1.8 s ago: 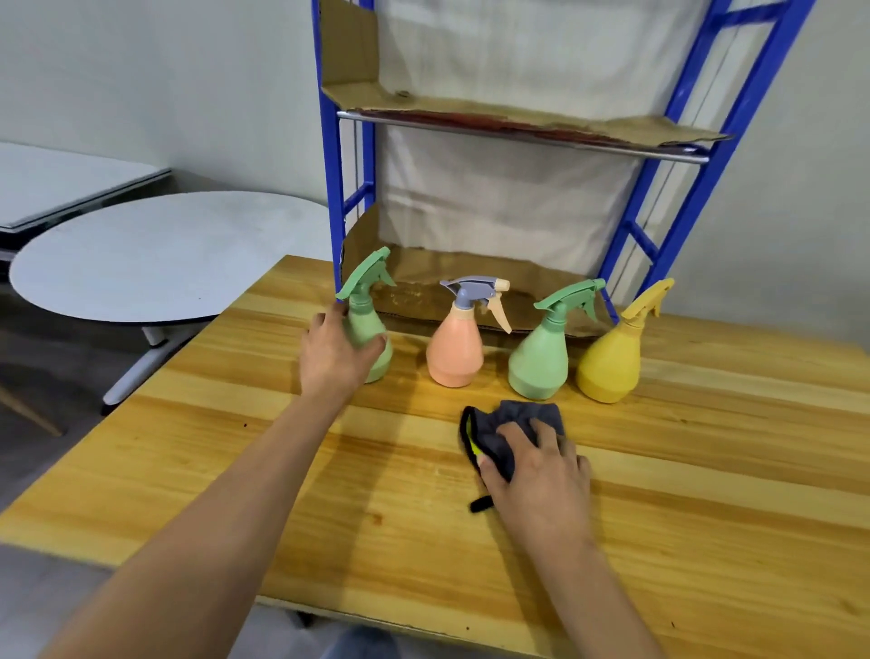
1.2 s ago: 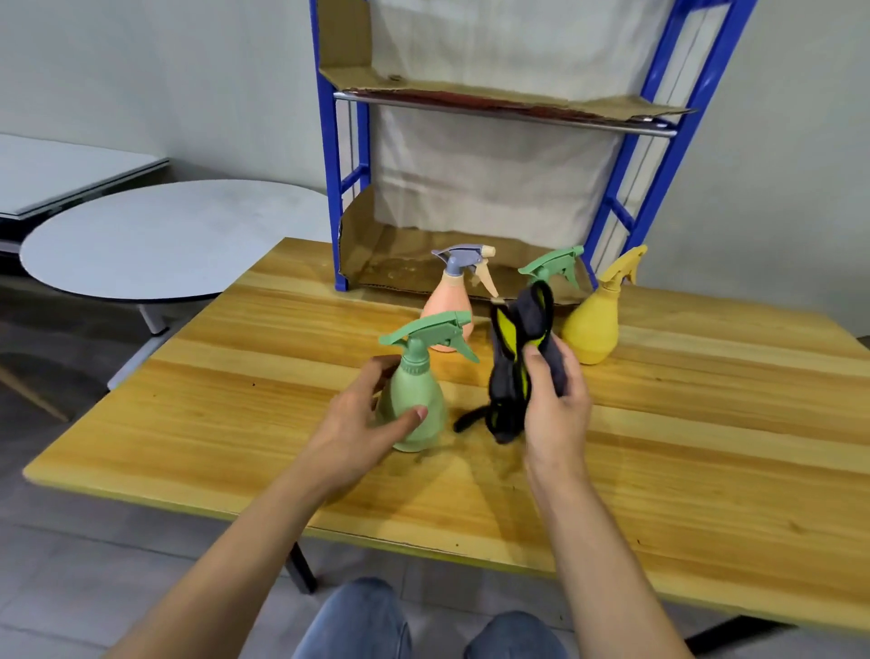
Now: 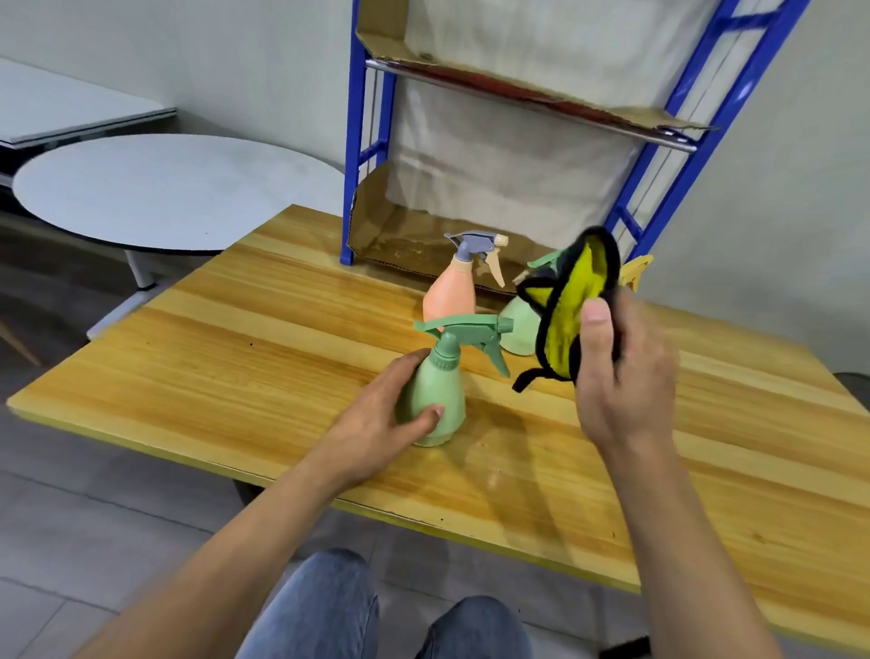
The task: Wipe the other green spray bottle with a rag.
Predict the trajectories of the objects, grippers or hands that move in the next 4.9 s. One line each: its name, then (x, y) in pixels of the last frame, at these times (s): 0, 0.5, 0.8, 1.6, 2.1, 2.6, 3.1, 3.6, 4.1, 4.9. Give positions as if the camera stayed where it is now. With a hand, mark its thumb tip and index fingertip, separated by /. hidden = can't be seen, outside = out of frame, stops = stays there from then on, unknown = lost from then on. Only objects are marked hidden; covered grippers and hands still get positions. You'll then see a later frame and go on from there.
dark gray and yellow rag: (572, 307) (420, 340) (412, 317) (498, 295) (502, 337) (582, 347) (518, 423) (470, 397) (466, 421) (467, 420)
left hand: (440, 409)/(432, 349) (452, 420)/(428, 358) (452, 421)/(430, 358) (450, 420)/(427, 354) (448, 422)/(427, 353) (451, 422)/(428, 352) (451, 381)/(430, 331) (452, 375)/(441, 336) stops
right hand: (598, 301)/(579, 319) (405, 339)/(417, 318) (388, 319)/(433, 317) (498, 264)/(505, 284) (491, 329)/(500, 308) (596, 341)/(608, 329) (529, 435)/(529, 401) (476, 396)/(478, 358) (484, 396)/(477, 367) (483, 406)/(484, 375)

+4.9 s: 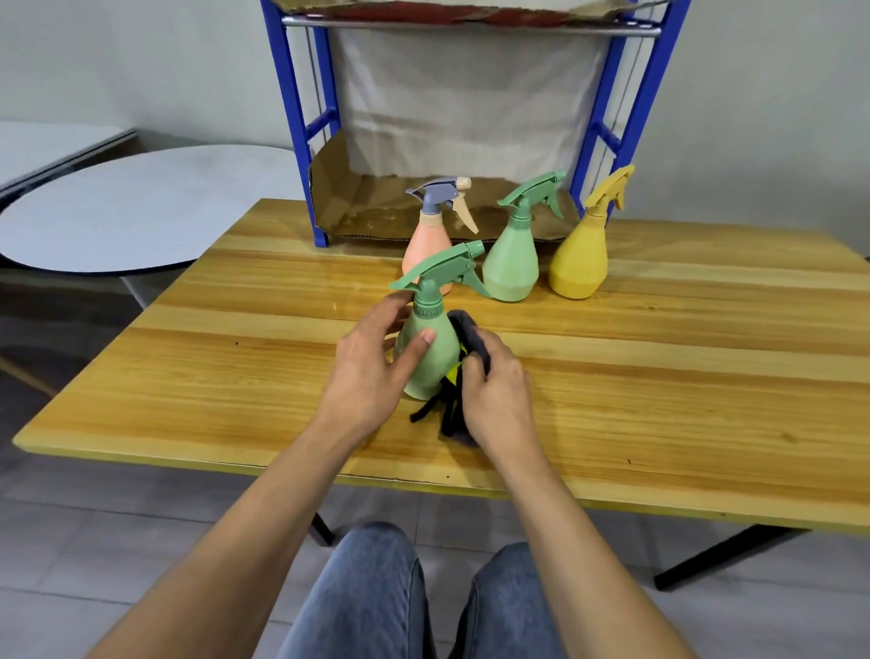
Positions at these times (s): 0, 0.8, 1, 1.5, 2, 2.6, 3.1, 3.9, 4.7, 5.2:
dark gray and yellow rag: (459, 374) (446, 347) (463, 371) (455, 347) (449, 338) (472, 365) stops
left hand: (433, 331)/(416, 298) (420, 331)/(423, 290) (425, 331)/(423, 288) (427, 330)/(427, 286) (425, 329)/(426, 288) (433, 329)/(408, 305) (432, 342)/(419, 304) (439, 351)/(427, 302) stops
right hand: (472, 356)/(469, 325) (465, 324)/(455, 298) (478, 335)/(464, 312) (471, 319)/(457, 294) (465, 314)/(450, 288) (494, 352)/(487, 326) (489, 350)/(482, 322) (481, 344)/(469, 326) (479, 336)/(468, 319) (486, 348)/(474, 326)

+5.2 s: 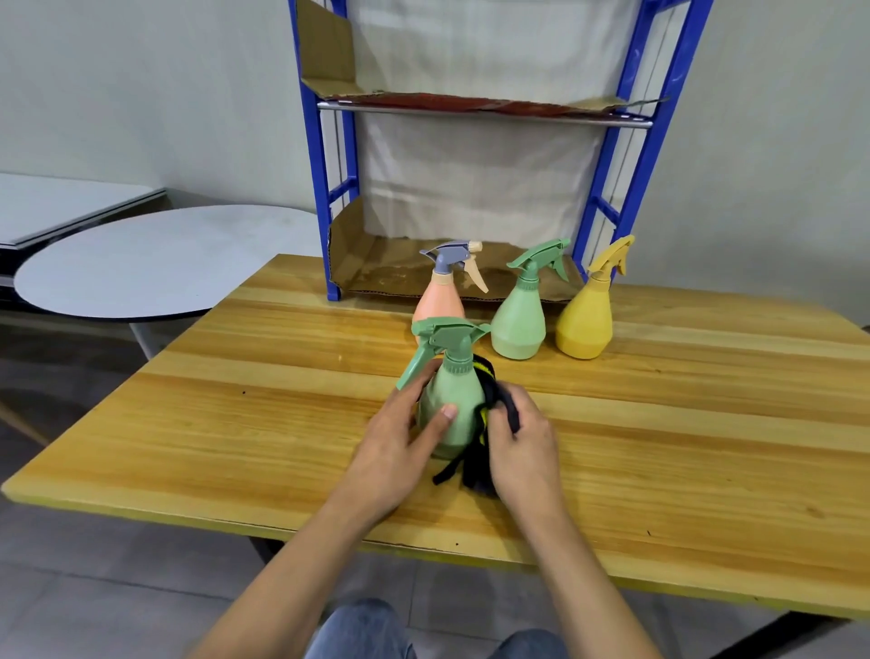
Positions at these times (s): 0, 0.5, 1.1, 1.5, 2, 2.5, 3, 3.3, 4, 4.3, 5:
green spray bottle: (454, 389) (450, 384) (445, 387) (445, 386) (440, 384) (438, 385) (439, 392) (440, 395) (440, 376) (438, 394) (449, 377)
dark gray and yellow rag: (484, 423) (483, 421) (469, 418) (470, 427) (470, 426) (463, 425) (521, 404) (494, 419) (471, 428) (480, 435) (481, 426)
left hand: (455, 405)/(437, 354) (467, 400)/(429, 367) (450, 400)/(452, 364) (452, 399)/(447, 363) (464, 388)/(430, 359) (444, 390)/(444, 352) (450, 391)/(438, 357) (444, 431)/(440, 359) (458, 409)/(424, 342) (439, 400)/(414, 379) (473, 399)/(441, 353)
right hand: (496, 405)/(484, 382) (493, 404)/(485, 379) (472, 398)/(470, 363) (478, 399)/(474, 364) (484, 399)/(474, 372) (474, 394)/(464, 366) (522, 371)/(528, 366) (489, 407)/(480, 370) (486, 422)/(478, 407) (491, 406)/(473, 393) (490, 431)/(483, 421)

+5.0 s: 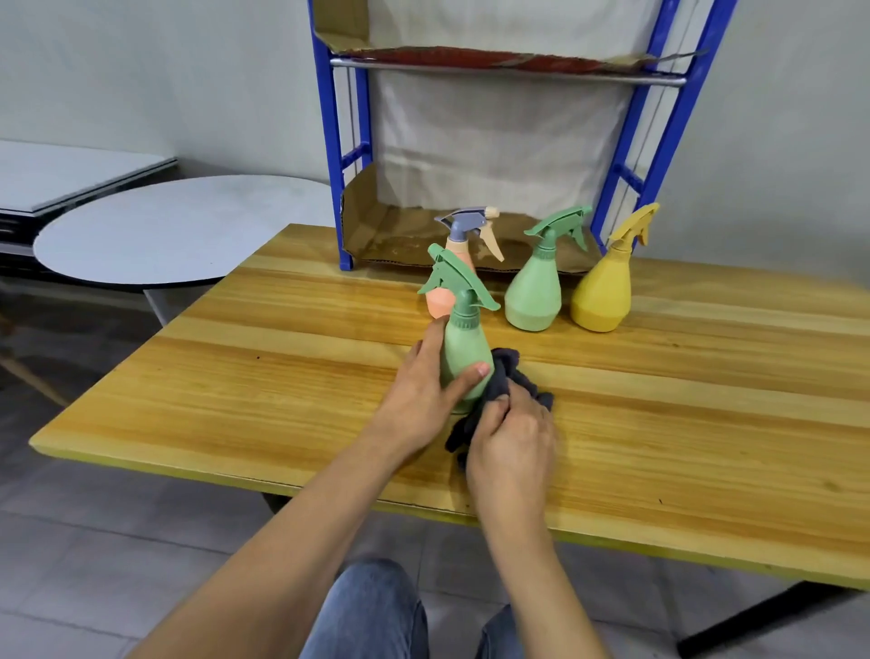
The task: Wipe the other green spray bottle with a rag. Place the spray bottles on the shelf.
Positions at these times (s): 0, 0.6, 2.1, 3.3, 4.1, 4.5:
green spray bottle: (465, 342) (461, 368) (442, 343) (383, 259) stops
dark gray and yellow rag: (495, 394) (501, 411) (479, 388) (460, 383) (347, 399) (317, 400)
left hand: (488, 366)/(457, 321) (466, 402)/(456, 332) (457, 381)/(421, 331) (393, 309)/(381, 284) (270, 412)/(312, 377) (237, 447)/(270, 396)
right hand: (505, 398)/(497, 390) (510, 377)/(488, 365) (479, 386)/(480, 364) (459, 366)/(463, 355) (339, 419)/(356, 374) (315, 420)/(328, 379)

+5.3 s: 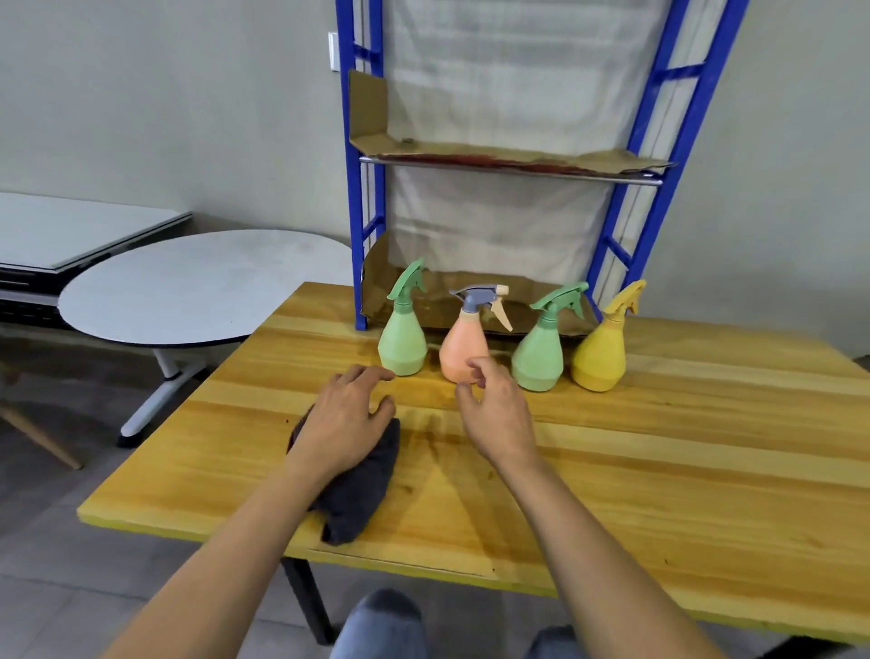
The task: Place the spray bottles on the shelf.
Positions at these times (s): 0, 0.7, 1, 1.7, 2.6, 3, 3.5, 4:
green spray bottle: (402, 327) (404, 326) (404, 327) (422, 288) (494, 77) (489, 104) stops
pink spray bottle: (465, 337) (465, 333) (457, 336) (487, 291) (578, 84) (560, 113) stops
left hand: (390, 396)/(391, 373) (413, 346)/(393, 316) (417, 353)/(395, 316) (439, 318)/(405, 272) (513, 100)/(473, 65) (507, 127)/(471, 100) (501, 133)/(472, 101) (503, 134)/(474, 108)
right hand: (459, 381)/(467, 361) (444, 339)/(481, 323) (443, 343)/(478, 322) (468, 313)/(508, 273) (561, 94)/(600, 63) (546, 122)/(579, 96) (542, 134)/(578, 94) (540, 136)/(573, 116)

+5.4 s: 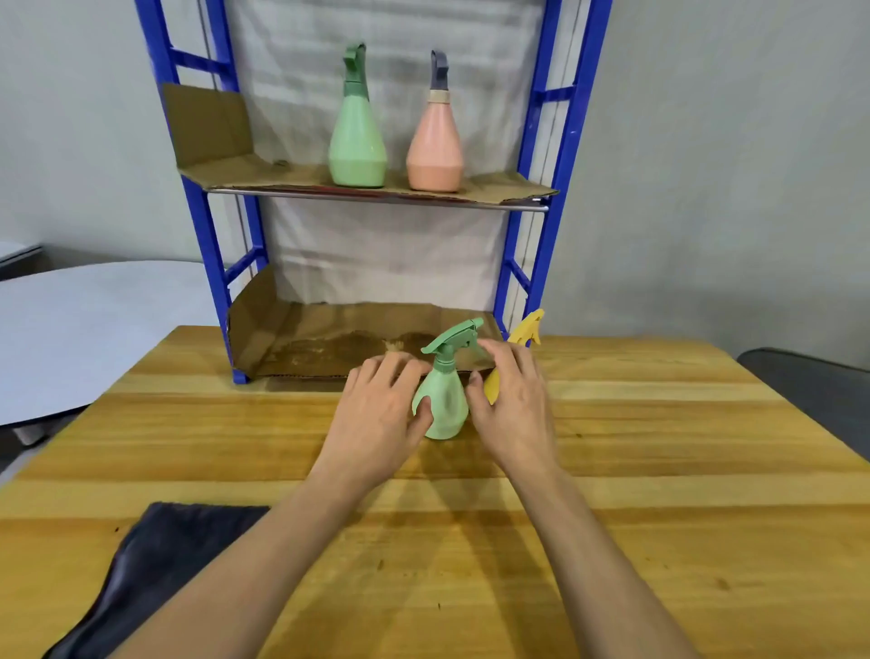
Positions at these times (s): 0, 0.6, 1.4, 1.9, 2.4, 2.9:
green spray bottle: (442, 389) (442, 389) (373, 341) (358, 315) stops
yellow spray bottle: (506, 364) (506, 377) (454, 331) (426, 310) stops
left hand: (428, 400)/(427, 372) (454, 417)/(422, 369) (396, 361)/(358, 342) (378, 328)/(345, 309) (382, 326)/(346, 306) (375, 337)/(339, 298)
right hand: (475, 377)/(480, 343) (487, 385)/(526, 366) (434, 344)/(470, 320) (409, 324)/(439, 300) (405, 327)/(438, 305) (411, 324)/(448, 299)

